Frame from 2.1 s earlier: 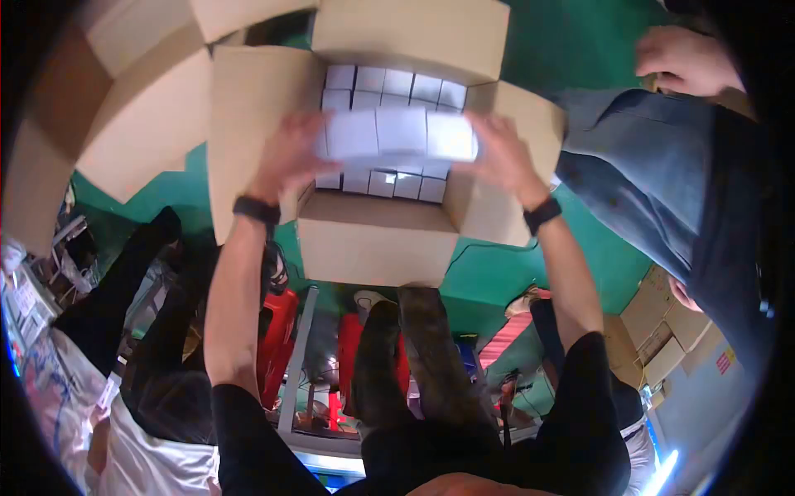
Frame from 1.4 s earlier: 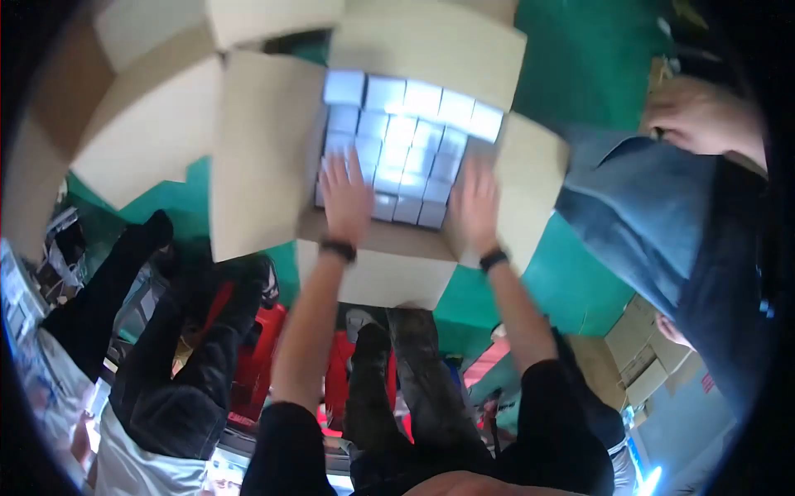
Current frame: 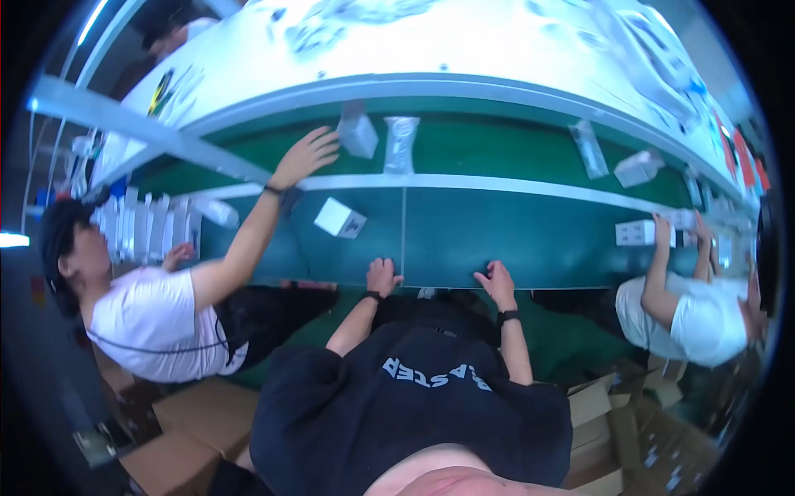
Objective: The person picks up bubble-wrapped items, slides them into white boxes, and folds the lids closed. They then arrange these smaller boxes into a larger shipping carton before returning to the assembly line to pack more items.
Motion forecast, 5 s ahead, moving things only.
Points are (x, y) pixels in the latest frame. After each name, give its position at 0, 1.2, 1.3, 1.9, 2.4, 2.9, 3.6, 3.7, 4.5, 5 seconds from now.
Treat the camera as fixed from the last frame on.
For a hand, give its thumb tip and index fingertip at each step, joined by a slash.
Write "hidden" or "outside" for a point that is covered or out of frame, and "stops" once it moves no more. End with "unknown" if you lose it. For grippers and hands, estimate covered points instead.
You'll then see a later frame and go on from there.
small white box: (339, 219) (367, 218) (364, 218) (385, 213) (424, 192) (485, 204) (511, 208) stops
left hand: (401, 279)/(390, 269) (374, 212)/(345, 190) (370, 224)/(343, 189) (382, 238)/(374, 187) (428, 192)/(398, 162) (480, 226)/(478, 183) (465, 233)/(441, 199) (449, 246)/(427, 216) (446, 269)/(428, 236) unknown
right hand: (478, 277)/(490, 269) (465, 271)/(477, 257) (457, 264)/(467, 252) (483, 263)/(488, 256) (491, 261)/(494, 257) (499, 264)/(503, 260) (528, 272)/(539, 271) stops

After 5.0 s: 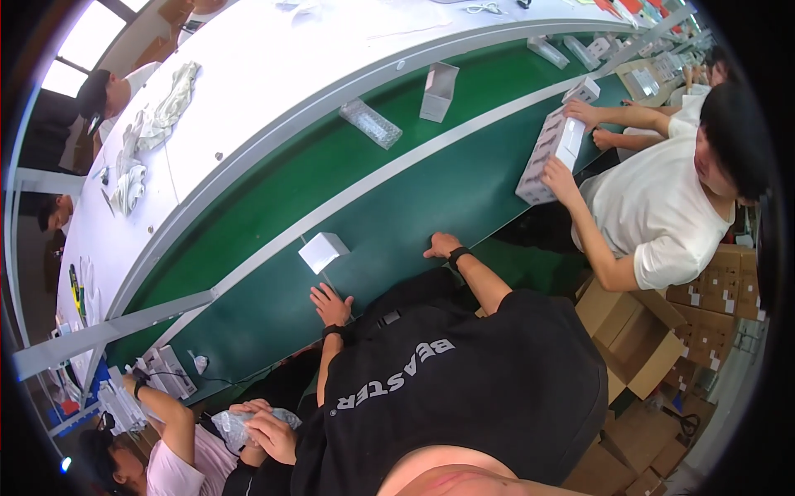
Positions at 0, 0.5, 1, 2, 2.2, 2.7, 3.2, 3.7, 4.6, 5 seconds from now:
bubble-wrapped item: (370, 124) (370, 124) (370, 124) (426, 230) (420, 244) (406, 243) (414, 272) (413, 284) (461, 261) (465, 231)
right hand: (423, 257)/(434, 245) (426, 254)/(439, 246) (385, 144)/(386, 153) (416, 213)/(416, 214) (399, 256)/(398, 243) (404, 267)/(398, 243) (428, 265)/(426, 240) (429, 285)/(432, 272) (471, 258)/(464, 230) (481, 206)/(477, 206)

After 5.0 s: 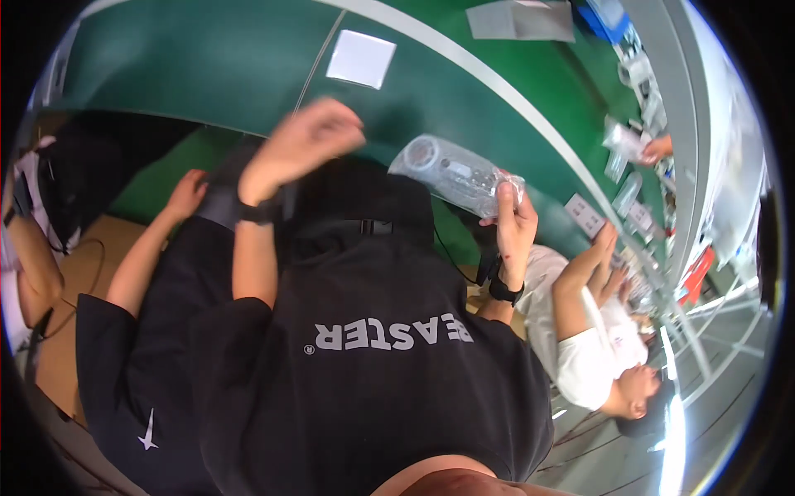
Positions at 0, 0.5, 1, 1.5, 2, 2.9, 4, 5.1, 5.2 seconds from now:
small white box: (361, 60) (361, 60) (361, 60) (361, 60) (361, 60) (365, 92) (409, 139) (430, 131) (430, 131)
small white box: hidden hidden hidden (209, 19) (209, 19) (238, 14) (368, 120) (392, 134) (392, 134)
bubble-wrapped item: (457, 175) (581, 58) outside outside outside hidden hidden hidden hidden
bubble-wrapped item: hidden (582, 136) (582, 136) (582, 136) (582, 136) (582, 136) (583, 138) (621, 242) (672, 337)
left hand: (351, 134)/(352, 114) (299, 87)/(249, 72) (297, 91)/(249, 72) (299, 93)/(255, 73) (297, 95)/(248, 72) (236, 34)/outside (396, 166)/(412, 131) (482, 203)/(505, 124) (507, 216)/(533, 136)
right hand: (498, 183)/(491, 174) (626, 116)/(616, 103) outside outside outside (360, 119)/(395, 77) (545, 104)/(552, 103) (600, 187)/(614, 180) (569, 230)/(596, 235)

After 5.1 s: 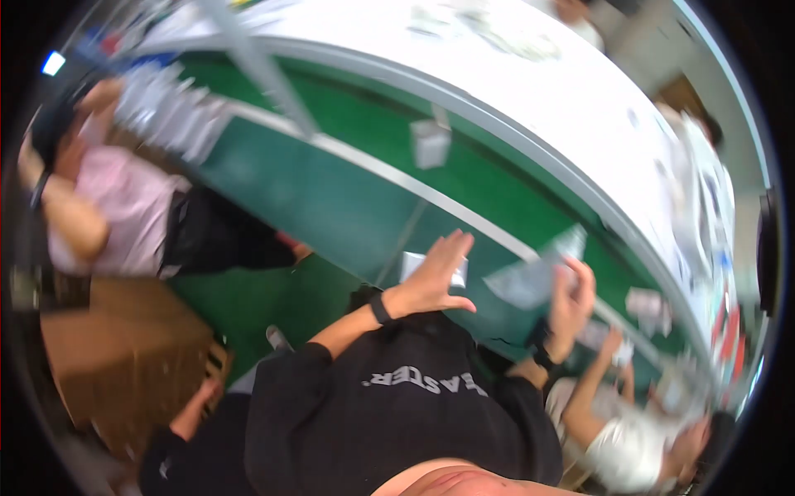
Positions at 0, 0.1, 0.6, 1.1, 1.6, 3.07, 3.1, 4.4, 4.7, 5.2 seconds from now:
small white box: (453, 272) (453, 272) (453, 272) (453, 272) (453, 272) (453, 272) (453, 272) (477, 279) (478, 290) (477, 280)
small white box: (414, 267) (414, 267) (414, 267) (414, 267) (414, 267) (414, 267) (414, 267) (437, 276) (434, 280) (437, 274)
bubble-wrapped item: (538, 272) (545, 262) (505, 279) (499, 321) (515, 341) (300, 163) (301, 164) (255, 137) hidden hidden
left hand: (472, 305)/(474, 240) (485, 307)/(489, 242) (459, 318)/(481, 271) (451, 329)/(494, 290) (468, 339)/(495, 323) (289, 176)/(304, 178) (292, 179)/(306, 182) (476, 294)/(480, 264) (480, 310)/(483, 275) (486, 296)/(486, 271)
right hand: (557, 270)/(565, 259) (510, 287)/(522, 277) (472, 304)/(490, 290) (471, 335)/(477, 325) (499, 330)/(509, 299) (484, 335)/(507, 330) (481, 333)/(505, 329) (490, 263)/(499, 254) (493, 256)/(499, 246) (463, 243)/(464, 240)

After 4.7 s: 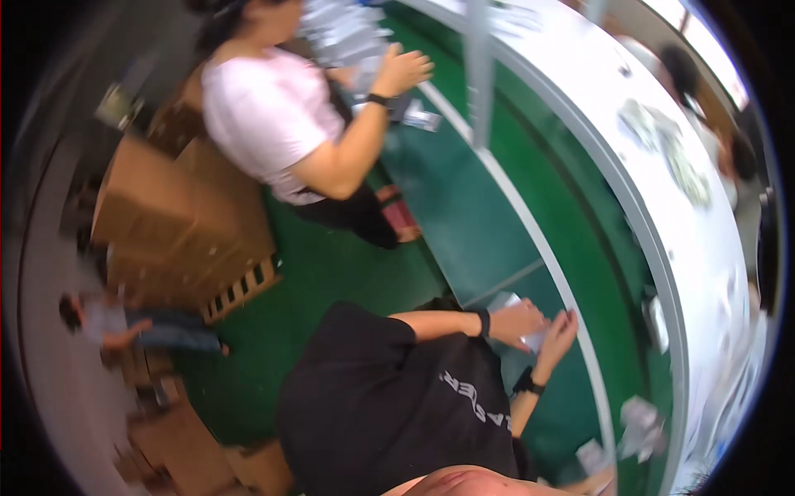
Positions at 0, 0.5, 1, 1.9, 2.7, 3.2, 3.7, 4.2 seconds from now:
left hand: (526, 353)/(544, 325) (535, 345)/(546, 325) (539, 343)/(555, 323) (540, 348)/(552, 324) (535, 350)/(555, 325) (526, 343)/(546, 323) (520, 334)/(543, 320) (527, 344)/(551, 328)
right hand: (561, 314)/(568, 310) (544, 291)/(545, 289) (550, 293)/(542, 293) (549, 289)/(542, 307) (548, 292)/(539, 311) (538, 296)/(526, 302) (536, 294)/(524, 307) (552, 310)/(540, 313)

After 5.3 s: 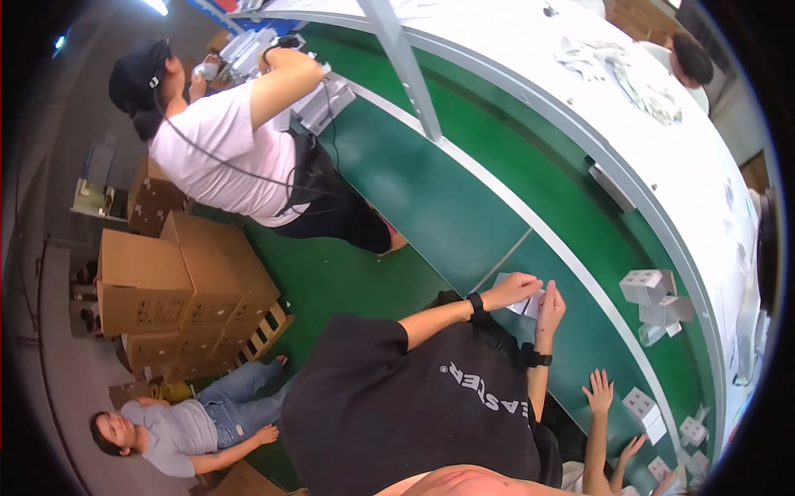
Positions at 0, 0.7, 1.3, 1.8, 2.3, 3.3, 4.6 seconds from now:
small white box: (534, 305) (548, 310) (549, 317) (553, 322) (551, 324) (559, 339) (571, 358)
small white box: (508, 290) (513, 292) (519, 297) (520, 294) (520, 297) (521, 299) (542, 336)
left hand: (538, 287)/(530, 295) (507, 312)/(521, 274) (508, 309)/(529, 276) (508, 306)/(529, 278) (519, 314)/(529, 278) (516, 316)/(533, 293) (556, 332)/(552, 320)
right hand: (550, 284)/(541, 299) (532, 325)/(564, 303) (528, 329)/(571, 309) (537, 341)/(569, 310) (537, 342)/(566, 315) (540, 352)/(572, 330) (568, 354)/(582, 345)

